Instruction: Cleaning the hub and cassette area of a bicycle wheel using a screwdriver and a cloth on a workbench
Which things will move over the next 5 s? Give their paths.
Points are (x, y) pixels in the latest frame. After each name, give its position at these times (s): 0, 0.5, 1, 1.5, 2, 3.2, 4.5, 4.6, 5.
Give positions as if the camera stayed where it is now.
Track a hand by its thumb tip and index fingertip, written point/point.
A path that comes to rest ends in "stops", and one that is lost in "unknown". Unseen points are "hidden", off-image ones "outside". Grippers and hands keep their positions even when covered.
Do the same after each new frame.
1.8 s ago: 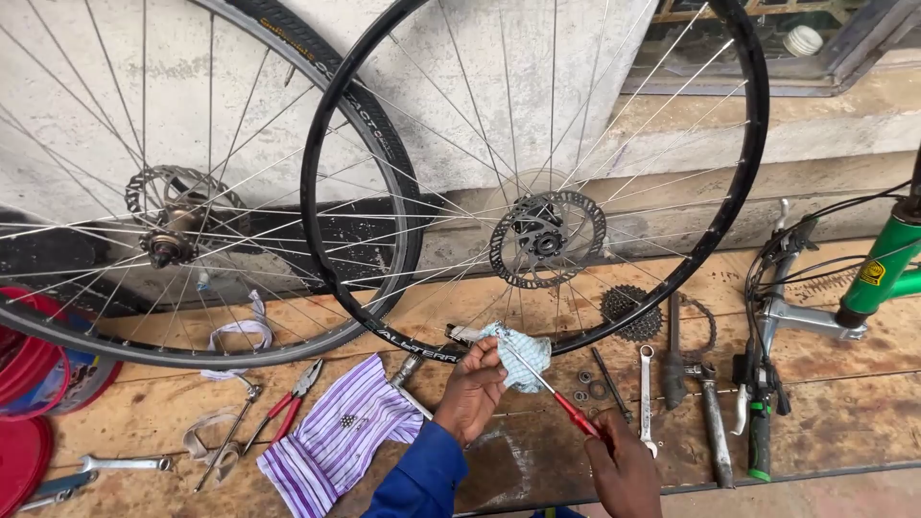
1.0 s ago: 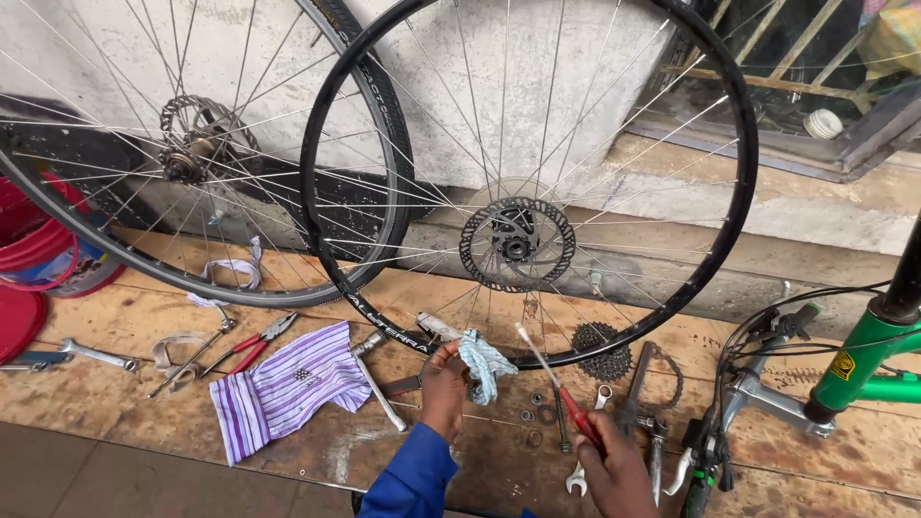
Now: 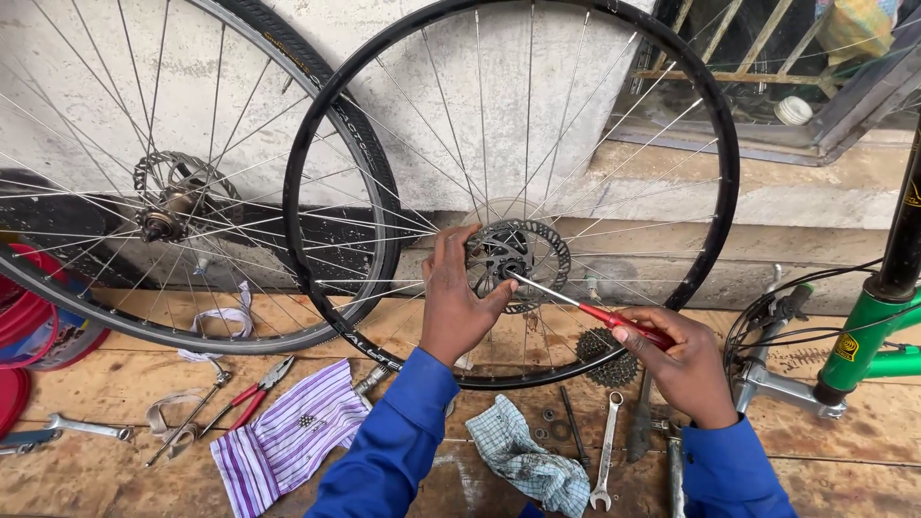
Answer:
red-handled screwdriver: (587, 308) (569, 318) (565, 319) (563, 318) (560, 314) (521, 339) (556, 339) (561, 339) (588, 322)
right hand: (618, 331)/(616, 314) (597, 345)/(589, 339) (584, 342)/(583, 350) (584, 333)/(583, 352) (582, 331)/(582, 354) (529, 374)/(507, 381) (575, 379)/(569, 389) (581, 378)/(578, 385) (616, 357)/(622, 344)

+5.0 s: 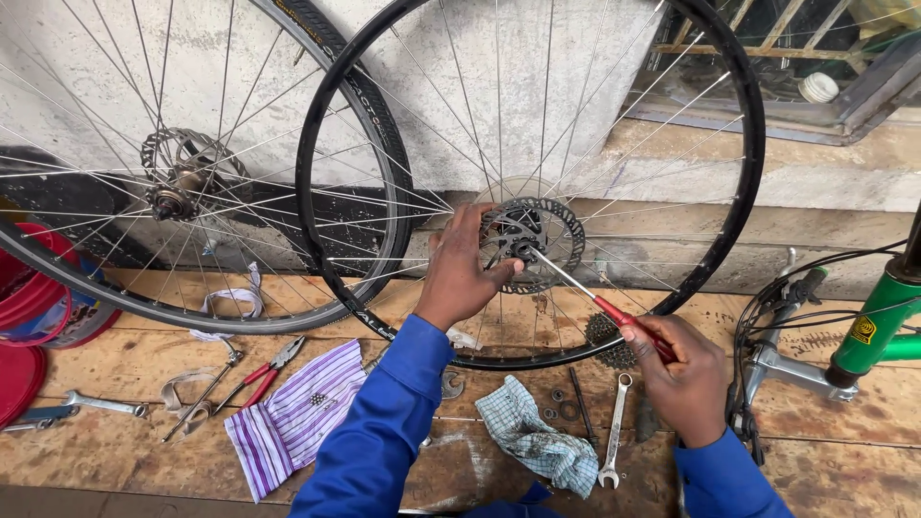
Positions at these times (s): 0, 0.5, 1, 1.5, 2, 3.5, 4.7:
red-handled screwdriver: (600, 302) (605, 279) (604, 244) (591, 240) (607, 292) (599, 348) (631, 384)
small metal hub ring: (527, 250) (527, 250) (527, 250) (527, 250) (528, 281) (486, 302) (479, 352)
left hand: (518, 265)/(497, 209) (520, 261)/(495, 207) (519, 262)/(497, 207) (519, 263)/(497, 207) (515, 266)/(480, 198) (490, 314)/(488, 291) (482, 366)/(483, 343)
right hand: (628, 337)/(634, 324) (648, 298)/(650, 275) (656, 268)/(642, 249) (647, 261)/(633, 247) (647, 319)/(631, 311) (634, 355)/(624, 346) (582, 461)/(595, 483)

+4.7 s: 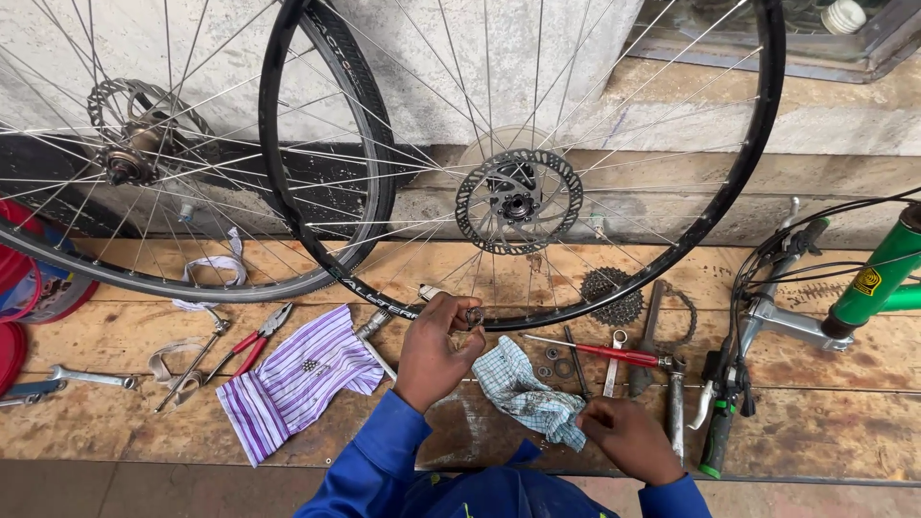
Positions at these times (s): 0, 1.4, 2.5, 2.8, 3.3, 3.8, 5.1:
blue-and-white checked cloth: (528, 394) (569, 356) (559, 361) (556, 359) (546, 336) (562, 313) (511, 327)
left hand: (477, 330)/(477, 306) (552, 348)/(551, 315) (528, 333)/(526, 345) (528, 342)/(520, 348) (473, 310)/(481, 306) (484, 297)/(494, 296) unknown
right hand: (577, 416)/(590, 437) (572, 337)/(572, 355) (560, 330)/(558, 358) (552, 328)/(555, 353) (584, 302)/(582, 289) (618, 279)/(612, 261) (551, 299)/(566, 319)

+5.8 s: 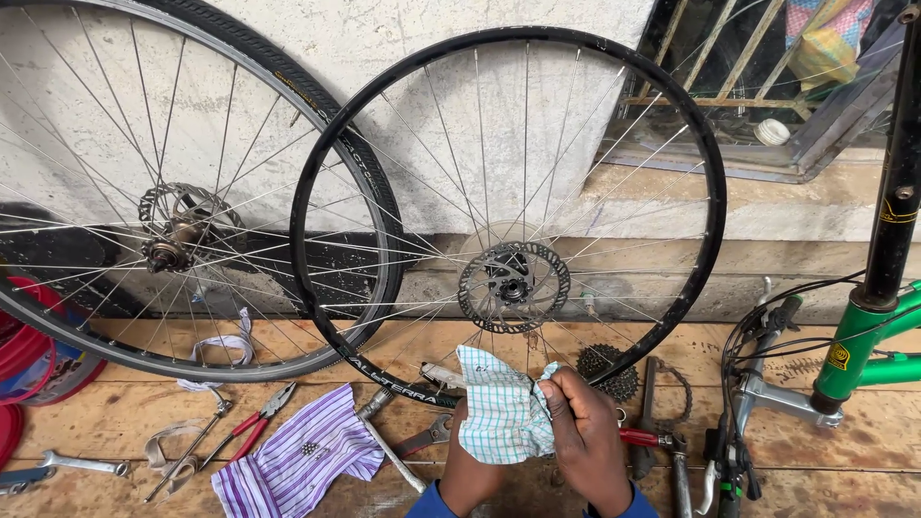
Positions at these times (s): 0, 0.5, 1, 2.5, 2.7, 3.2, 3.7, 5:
right hand: (546, 387)/(558, 418) (552, 390)/(559, 419) (543, 397)/(551, 424) (560, 412)/(565, 425) (560, 412)/(564, 431) (554, 411)/(547, 415) (561, 406)/(549, 422) (554, 402)/(540, 403)

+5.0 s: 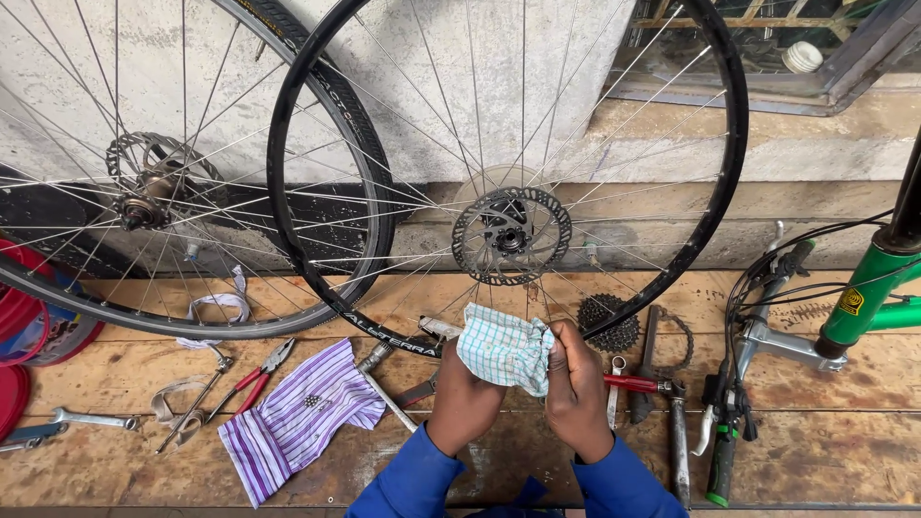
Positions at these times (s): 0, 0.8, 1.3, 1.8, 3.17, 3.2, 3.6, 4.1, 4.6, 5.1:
blue-and-white checked cloth: (507, 348) (530, 352) (532, 375) (536, 379) (540, 346) (540, 345) (555, 337) (534, 360) (534, 374) (536, 379)
left hand: (513, 351)/(512, 361) (482, 358)/(486, 380) (523, 331)/(527, 322) (521, 322)/(525, 322) (517, 323)/(522, 324) (517, 324)/(523, 325) (531, 336)/(537, 317) (529, 355)/(534, 328) (535, 361)/(539, 330) (537, 367)/(540, 344)
right hand: (553, 345)/(539, 347) (577, 322)/(568, 297) (551, 335)/(543, 329) (555, 342)/(541, 322) (559, 346)/(563, 336) (555, 347)/(565, 344) (544, 349)/(555, 368) (537, 357)/(534, 352) (547, 355)/(532, 337) (548, 364)/(534, 343)

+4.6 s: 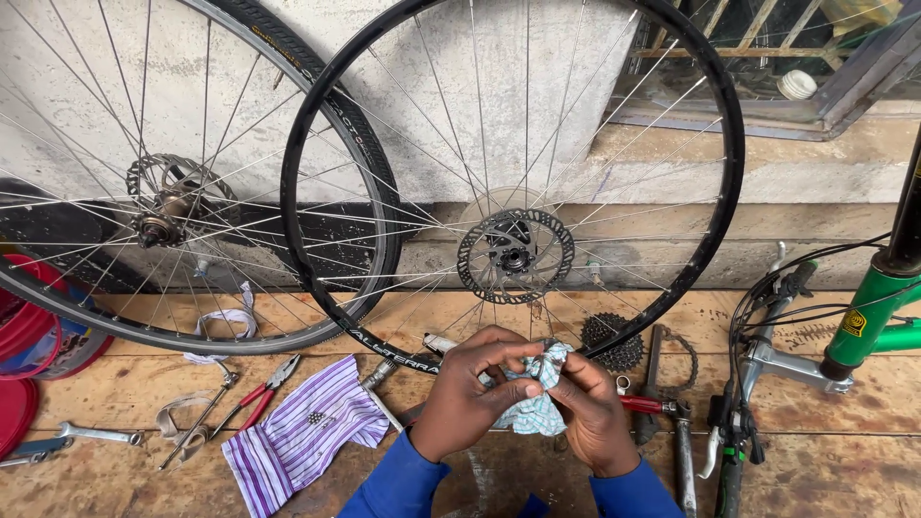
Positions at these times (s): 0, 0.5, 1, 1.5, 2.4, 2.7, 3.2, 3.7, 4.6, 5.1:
blue-and-white checked cloth: (537, 393) (539, 398) (532, 418) (541, 400) (547, 386) (551, 385) (554, 391) (558, 374) (549, 387) (542, 389)
left hand: (537, 380)/(542, 349) (539, 386)/(542, 363) (533, 393)/(550, 375) (541, 381)/(550, 360) (551, 385)/(550, 358) (542, 382)/(553, 361) (551, 386)/(559, 359) (515, 363)/(514, 339) (536, 375)/(539, 342) (520, 376)/(519, 382)
right hand: (549, 374)/(534, 356) (551, 383)/(537, 362) (556, 385)/(548, 374) (558, 376)/(542, 360) (566, 372)/(554, 359) (567, 373)/(558, 365) (571, 374)/(580, 395) (605, 368)/(568, 338) (561, 365)/(565, 364) (544, 366)/(542, 369)

